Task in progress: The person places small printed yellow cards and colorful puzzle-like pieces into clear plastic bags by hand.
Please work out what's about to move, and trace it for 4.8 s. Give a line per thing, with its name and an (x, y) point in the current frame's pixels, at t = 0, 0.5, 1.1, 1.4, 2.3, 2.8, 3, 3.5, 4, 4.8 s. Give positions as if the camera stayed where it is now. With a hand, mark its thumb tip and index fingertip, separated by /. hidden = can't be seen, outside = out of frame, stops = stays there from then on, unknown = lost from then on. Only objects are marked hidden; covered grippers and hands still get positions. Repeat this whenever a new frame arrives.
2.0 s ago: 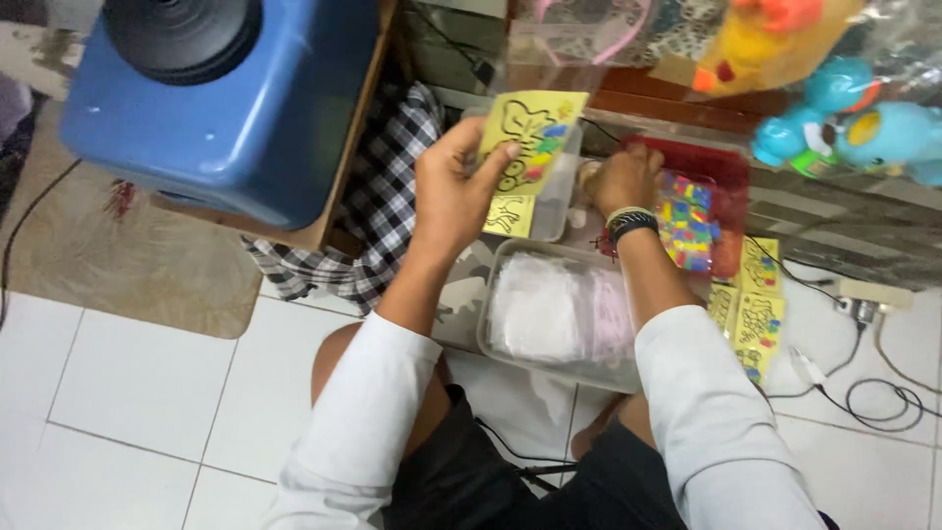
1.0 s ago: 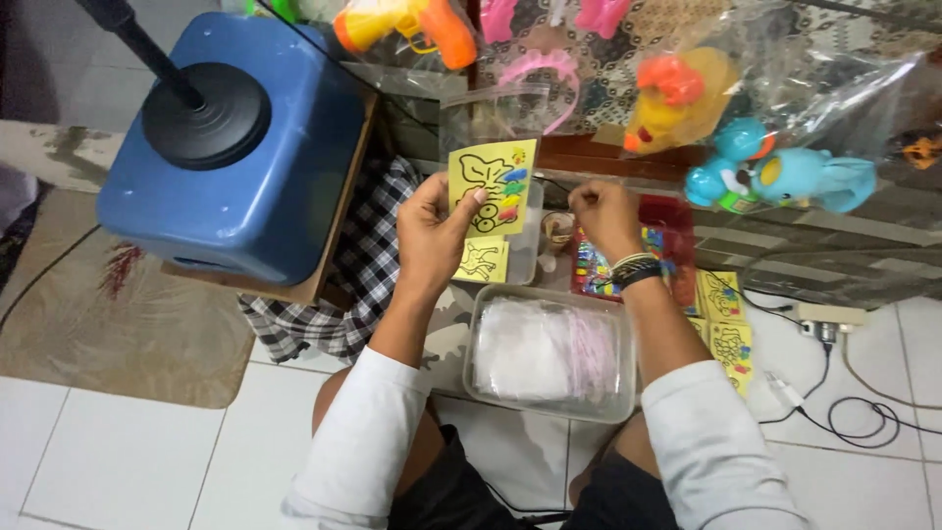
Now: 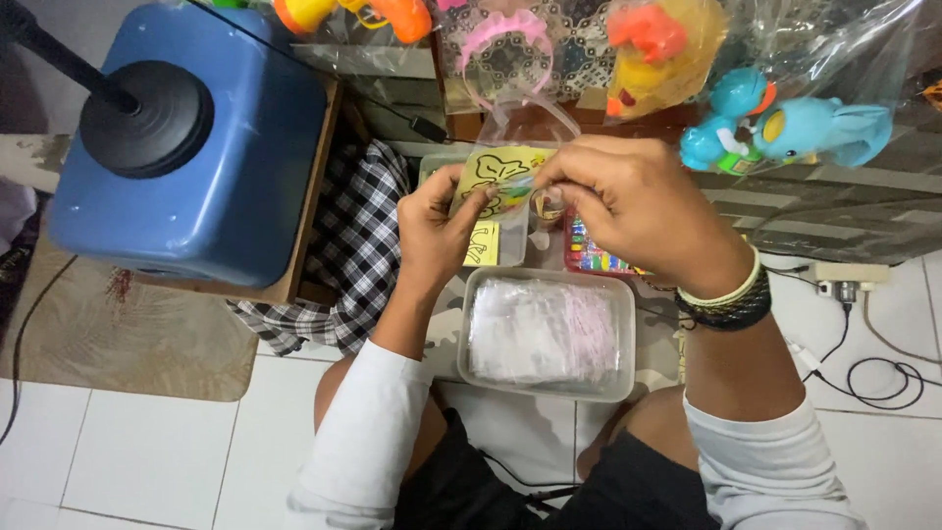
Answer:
clear bag with yellow fish card and colorful pieces: (505, 177) (523, 183) (531, 189) (532, 195) (527, 195) (519, 207) (518, 208) (491, 184) (512, 206) (520, 209)
left hand: (488, 193)/(482, 175) (500, 200)/(499, 182) (512, 206)/(506, 189) (518, 211)/(514, 188) (514, 205)/(511, 188) (500, 189)/(504, 177) (500, 191)/(503, 171) (476, 181)/(476, 169) (493, 176)/(495, 168) (490, 177)/(493, 174)
right hand: (569, 188)/(545, 180) (589, 119)/(578, 127) (564, 141)/(570, 120) (557, 147)/(562, 129) (560, 151)/(570, 127) (547, 165)/(544, 163) (546, 163)/(543, 163) (554, 154)/(553, 131) (533, 168)/(534, 162) (547, 149)/(545, 150)

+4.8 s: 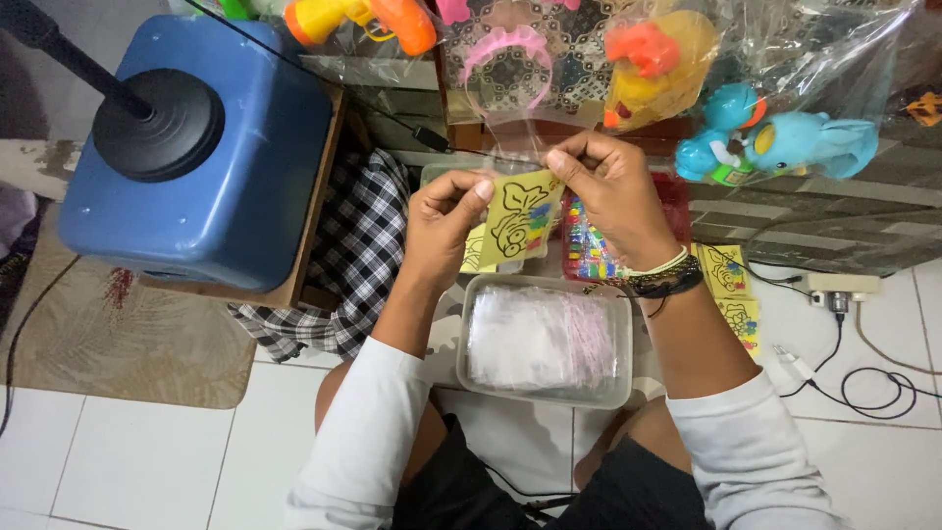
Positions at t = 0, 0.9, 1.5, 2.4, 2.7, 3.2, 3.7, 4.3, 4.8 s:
clear bag with yellow fish card and colorful pieces: (520, 215) (516, 215) (518, 215) (518, 211) (526, 202) (519, 202) (522, 208) (536, 200) (573, 217)
left hand: (491, 183)/(494, 181) (487, 178)/(490, 182) (495, 182)/(493, 170) (495, 177)/(480, 154) (509, 200)/(493, 146) (507, 194)/(501, 163) (495, 188)/(492, 183) (511, 189)/(505, 190) (551, 205)/(539, 207)
right hand: (547, 158)/(545, 159) (545, 164)/(541, 168) (543, 163)/(541, 171) (537, 182)/(539, 158) (550, 174)/(554, 150) (545, 187)/(544, 164) (552, 187)/(550, 183) (559, 181)/(561, 161) (602, 201)/(608, 199)

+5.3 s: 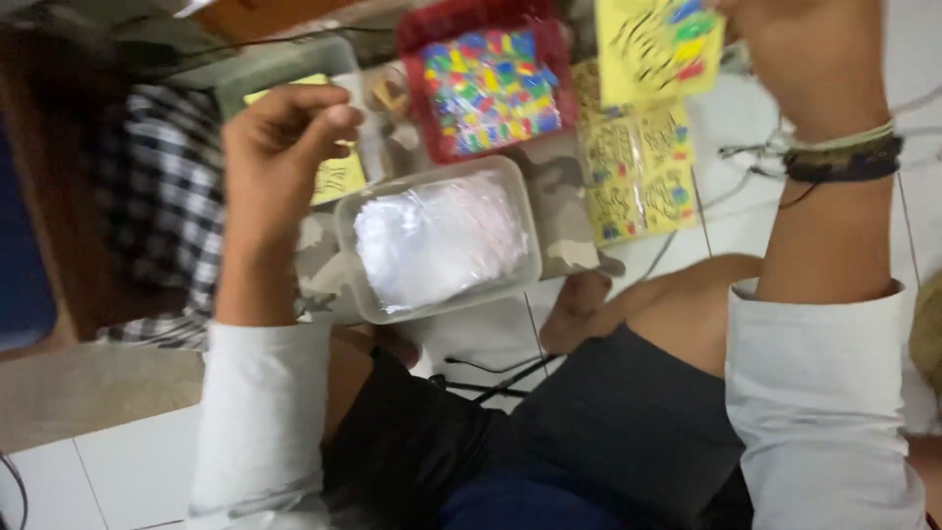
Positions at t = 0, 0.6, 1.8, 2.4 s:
clear bag with yellow fish card and colorful pieces: (659, 41) (653, 123) (634, 148) (634, 148)
left hand: (349, 118)/(346, 103) (389, 161)/(390, 139) (432, 226)/(430, 219) (412, 220)/(422, 195)
right hand: (714, 7)/outside (686, 114)/(680, 107) (576, 42)/(577, 12) (433, 189)/(429, 166)

